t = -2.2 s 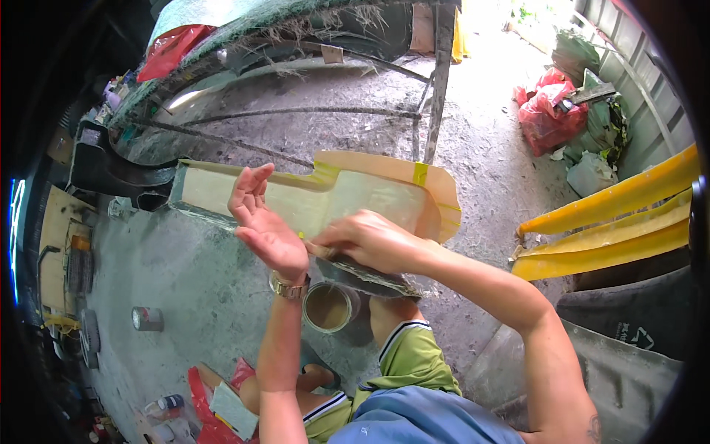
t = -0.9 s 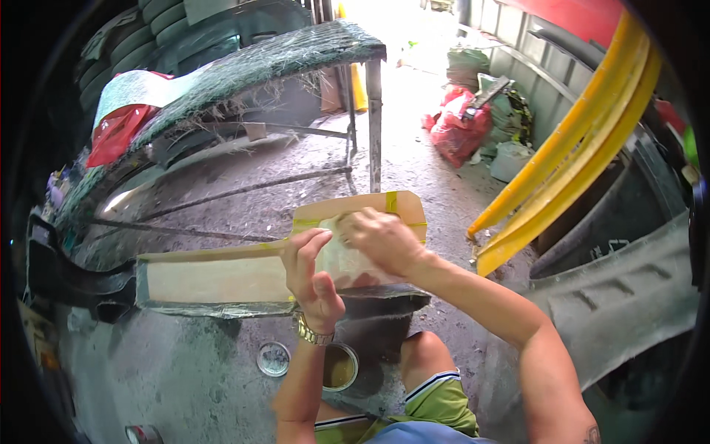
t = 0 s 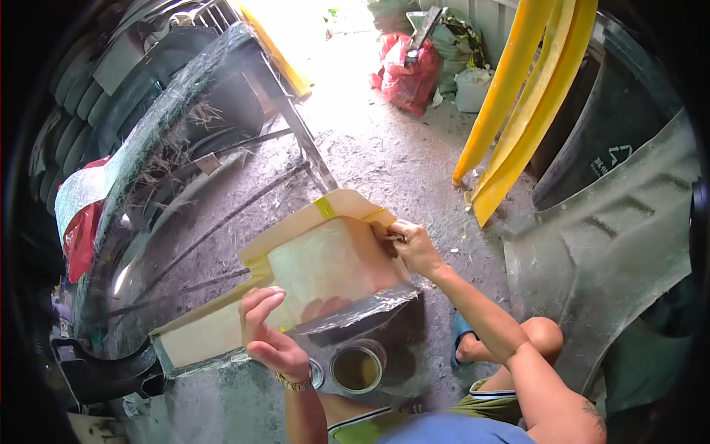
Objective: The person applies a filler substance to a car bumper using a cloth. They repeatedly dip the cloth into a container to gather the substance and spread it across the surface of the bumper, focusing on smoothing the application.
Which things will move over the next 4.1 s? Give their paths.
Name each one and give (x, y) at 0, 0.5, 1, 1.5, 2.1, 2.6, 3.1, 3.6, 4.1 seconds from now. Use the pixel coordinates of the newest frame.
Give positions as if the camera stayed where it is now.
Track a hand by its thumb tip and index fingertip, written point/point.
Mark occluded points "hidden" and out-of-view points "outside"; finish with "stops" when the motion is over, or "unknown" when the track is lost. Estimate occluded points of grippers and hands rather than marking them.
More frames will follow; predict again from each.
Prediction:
small beige cloth: (389, 234) (340, 260) (281, 255) (253, 266) (366, 293) (393, 368) (379, 375) (376, 373) (369, 370)
left hand: (247, 349)/(279, 297) (241, 376)/(233, 305) (248, 381)/(211, 331) (240, 380)/(207, 331) (240, 388)/(201, 335) (197, 404)/(192, 377) outside outside outside
right hand: (387, 240)/(379, 233) (352, 269)/(339, 261) (297, 266)/(293, 264) (280, 279)/(274, 271) (388, 288)/(371, 286) (399, 364)/(392, 360) (360, 362)/(363, 362) (365, 371)/(365, 367) (368, 368)/(367, 366)

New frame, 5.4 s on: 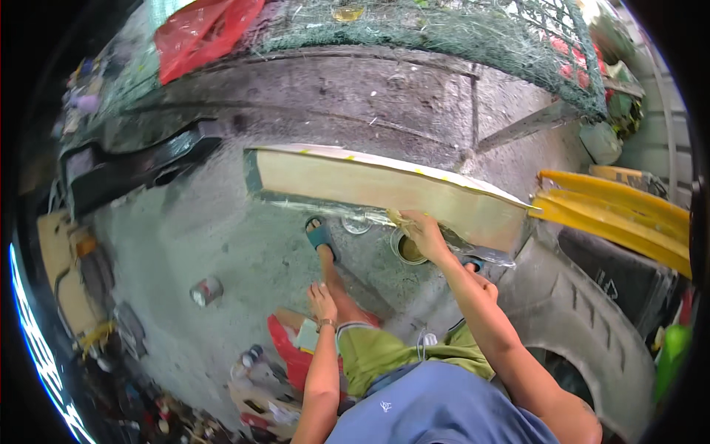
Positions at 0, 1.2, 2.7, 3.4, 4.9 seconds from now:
small beige cloth: (397, 219) (460, 240) (323, 207) (263, 196) (361, 209)
right hand: (408, 227)/(401, 217) (465, 251)/(462, 247) (330, 216)/(318, 203) (272, 197)/(263, 190) (365, 219)/(358, 210)

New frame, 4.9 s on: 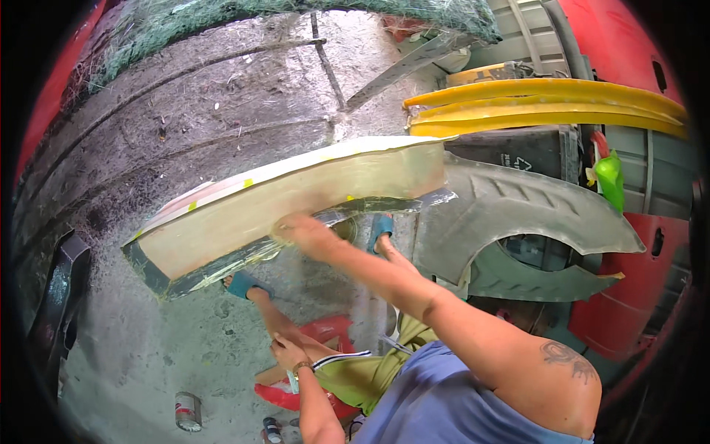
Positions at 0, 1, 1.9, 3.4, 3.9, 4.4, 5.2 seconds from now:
small beige cloth: (282, 231) (369, 185) (204, 228) (171, 224) (165, 225) (184, 236) (150, 234)
left hand: (276, 334)/(278, 340) (276, 331)/(278, 338) (191, 363)/(194, 357) (104, 237)/(137, 228) (106, 227)/(139, 222) stops
right hand: (293, 238)/(279, 234) (378, 197)/(369, 187) (214, 245)/(203, 229) (178, 240)/(170, 222) (172, 236)/(170, 225) (153, 253)/(146, 234) (160, 251)/(151, 230)

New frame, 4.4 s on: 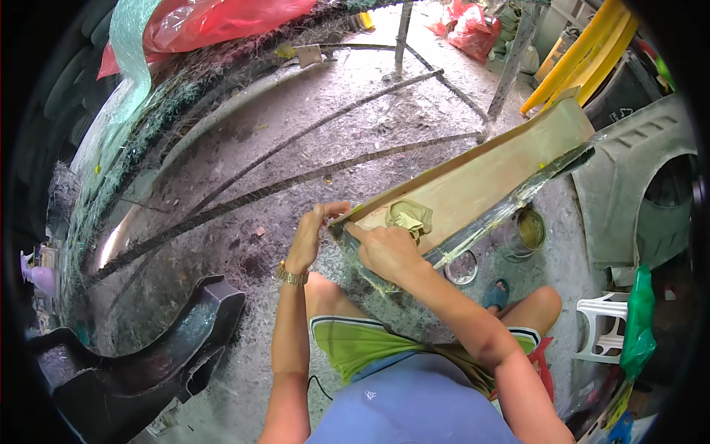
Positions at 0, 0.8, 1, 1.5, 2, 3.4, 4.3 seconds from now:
small beige cloth: (408, 218) (361, 225) (342, 234) (468, 228) (395, 264) (533, 181) (545, 186)
left hand: (321, 205)/(347, 205) (310, 209)/(344, 209) (308, 210)/(342, 208) (306, 212)/(340, 202) (339, 266)/(346, 263) (350, 269)/(344, 266) (338, 270)/(332, 269)
right hand: (366, 245)/(356, 226) (374, 244)/(364, 219) (360, 249)/(348, 228) (485, 232)/(471, 219) (414, 275)/(392, 272) (534, 182)/(533, 186) (553, 196)/(550, 184)

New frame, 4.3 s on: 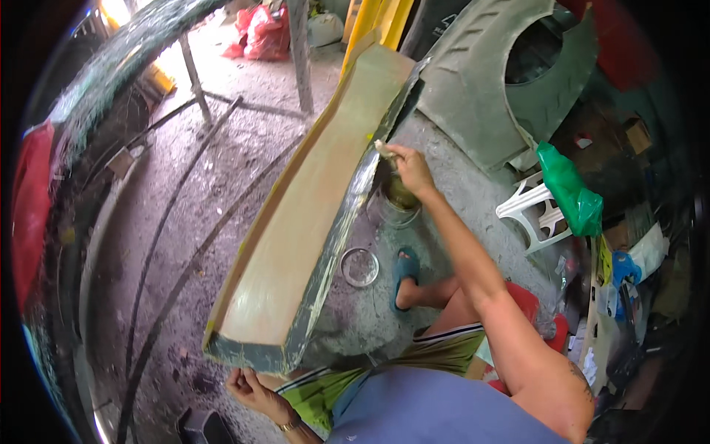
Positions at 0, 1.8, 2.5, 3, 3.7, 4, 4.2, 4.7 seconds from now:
small beige cloth: (384, 150) (338, 188) (358, 116) (351, 102) (287, 198) (259, 285) (302, 178) (346, 95)
right hand: (397, 155)/(388, 145) (353, 198)/(338, 201) (363, 121)/(361, 120) (361, 108)/(359, 105) (298, 204)/(287, 201) (285, 293)/(268, 302) (319, 183)/(296, 181) (355, 107)/(348, 97)

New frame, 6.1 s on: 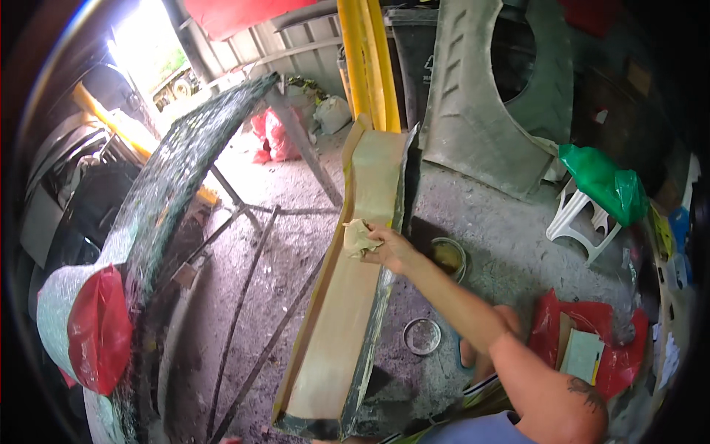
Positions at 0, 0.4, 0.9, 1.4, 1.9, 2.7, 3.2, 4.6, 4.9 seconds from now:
small beige cloth: (358, 238) (380, 144) (348, 144) (357, 185) (335, 255) (315, 338) (340, 334) outside (339, 395)
left hand: outside/(233, 443) (243, 131)/(273, 144) (320, 137)/(348, 161) (319, 163)/(349, 188) (319, 211)/(347, 239) (281, 326)/(318, 342) (257, 401)/(292, 415) (251, 420)/(268, 422) outside
right hand: (367, 232)/(357, 226) (380, 142)/(385, 135) (346, 151)/(347, 142) (363, 208)/(367, 184) (332, 265)/(338, 253) (313, 350)/(316, 338) (342, 358)/(338, 333) outside/(325, 443) (337, 413)/(327, 395)

